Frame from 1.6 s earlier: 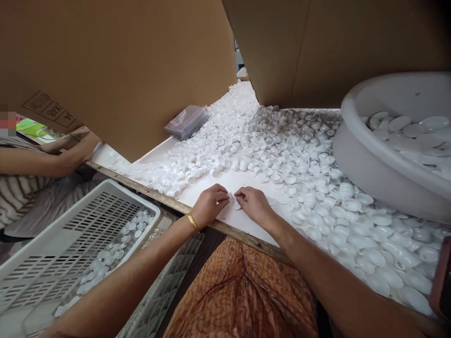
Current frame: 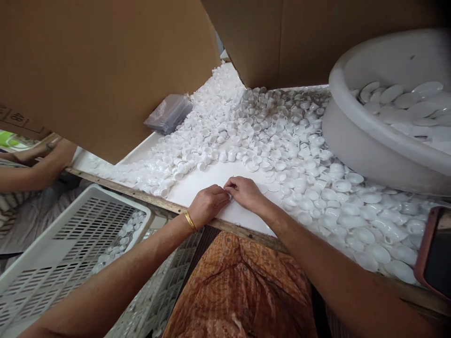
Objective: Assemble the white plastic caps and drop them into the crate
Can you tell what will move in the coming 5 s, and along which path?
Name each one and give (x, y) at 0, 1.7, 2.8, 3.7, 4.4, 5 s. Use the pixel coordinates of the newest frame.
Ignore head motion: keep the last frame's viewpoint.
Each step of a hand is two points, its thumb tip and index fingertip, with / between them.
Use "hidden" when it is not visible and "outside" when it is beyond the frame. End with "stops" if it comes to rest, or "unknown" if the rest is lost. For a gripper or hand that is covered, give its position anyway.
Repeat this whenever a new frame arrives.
white plastic cap: hidden hidden (215, 187) (232, 197) (236, 196) (236, 196)
left hand: (230, 200)/(230, 203) (134, 237)/(130, 235) (210, 182)/(210, 187) (232, 202)/(232, 207) (238, 202)/(234, 206) (237, 201)/(236, 205)
right hand: (228, 189)/(225, 192) (244, 191)/(235, 190) (236, 200)/(234, 195) (241, 198)/(235, 195) (238, 194)/(238, 195) (239, 194)/(237, 196)

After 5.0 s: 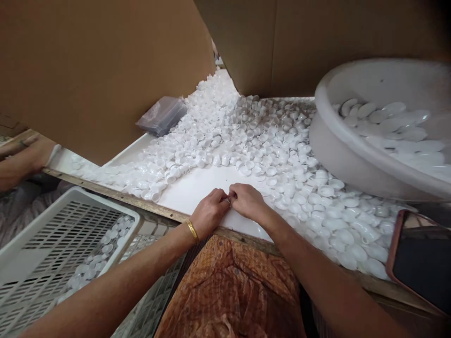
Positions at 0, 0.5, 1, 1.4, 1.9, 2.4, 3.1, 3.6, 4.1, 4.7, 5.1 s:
white plastic cap: (230, 200) (227, 198) (228, 198) (216, 197) hidden hidden hidden hidden hidden hidden hidden
white plastic cap: hidden hidden hidden hidden hidden (236, 179) (207, 183) (222, 180) (221, 180) (227, 179) (228, 181)
left hand: (231, 205)/(229, 209) (225, 194)/(221, 200) (224, 196)/(223, 201) (208, 190)/(209, 198) (96, 218)/(96, 229) (234, 185)/(233, 179) (200, 188)/(208, 179) (219, 184)/(222, 185) (220, 184)/(219, 187) (225, 184)/(226, 187) (227, 185)/(227, 187)
right hand: (233, 198)/(230, 200) (231, 195)/(230, 198) (231, 196)/(229, 198) (231, 187)/(229, 186) (244, 175)/(243, 177) (244, 174)/(242, 174) (227, 181)/(223, 182) (223, 183)/(216, 175) (225, 182)/(218, 177) (229, 177)/(230, 182) (230, 176)/(230, 182)

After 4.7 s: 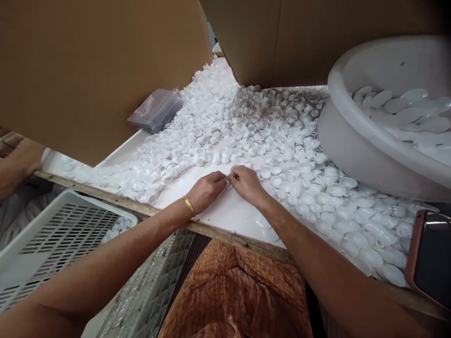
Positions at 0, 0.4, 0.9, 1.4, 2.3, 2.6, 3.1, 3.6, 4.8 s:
left hand: (225, 185)/(226, 187) (228, 185)/(228, 188) (218, 179)/(220, 181) (188, 192)/(187, 196) unknown
right hand: (230, 176)/(230, 181) (231, 175)/(231, 182) (229, 175)/(221, 168) (233, 186)/(230, 183) (188, 252)/(183, 260) (210, 208)/(201, 204) (205, 211)/(198, 194) (225, 188)/(220, 191) (226, 210)/(223, 202)

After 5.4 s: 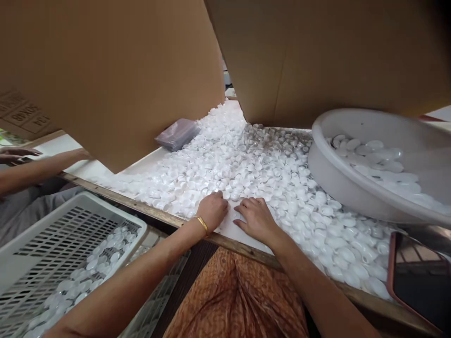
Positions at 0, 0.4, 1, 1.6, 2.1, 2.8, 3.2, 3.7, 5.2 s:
left hand: (225, 206)/(223, 210) (234, 216)/(229, 219) (236, 217)/(232, 219) (236, 217)/(236, 218) (238, 216)/(235, 219) (237, 202)/(235, 209) (128, 230)/(116, 243) (224, 225)/(227, 218) (225, 210)/(230, 203)
right hand: (236, 221)/(236, 213) (236, 219)/(240, 213) (244, 201)/(239, 202) (238, 204)/(238, 208) (240, 203)/(241, 208) (244, 200)/(239, 196) (233, 216)/(230, 212) (270, 192)/(266, 192) (236, 219)/(233, 203)

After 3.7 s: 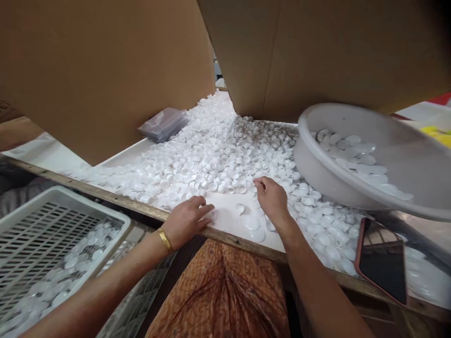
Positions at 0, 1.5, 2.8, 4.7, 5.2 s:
left hand: (210, 216)/(213, 209) (212, 202)/(217, 195) (215, 205)/(218, 206) (229, 203)/(227, 205) (225, 201)/(222, 205)
right hand: (257, 184)/(252, 184) (223, 210)/(220, 195) (238, 210)/(235, 206) unknown

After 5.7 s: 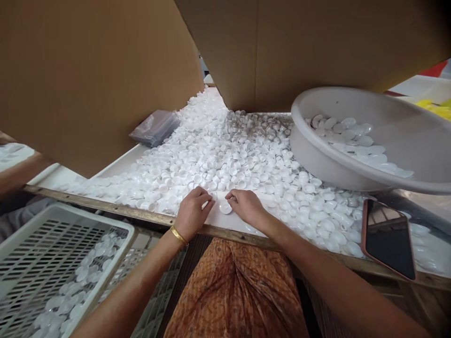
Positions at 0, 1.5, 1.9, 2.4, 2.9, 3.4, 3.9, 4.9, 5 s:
white plastic cap: hidden hidden hidden hidden hidden (218, 201) (221, 205) (228, 210) (228, 210)
left hand: (214, 200)/(214, 204) (223, 212)/(219, 214) (224, 206)/(219, 211) (111, 239)/(112, 245) (205, 206)/(203, 209) (217, 205)/(219, 208) (220, 211)/(219, 217) (226, 217)/(226, 219) (226, 217)/(226, 219)
right hand: (230, 200)/(227, 200) (226, 202)/(226, 205) (228, 193)/(226, 199) (244, 215)/(243, 209) (223, 213)/(218, 206) (226, 206)/(220, 202) (227, 205)/(221, 202) (228, 207)/(223, 207) (228, 206)/(224, 207)

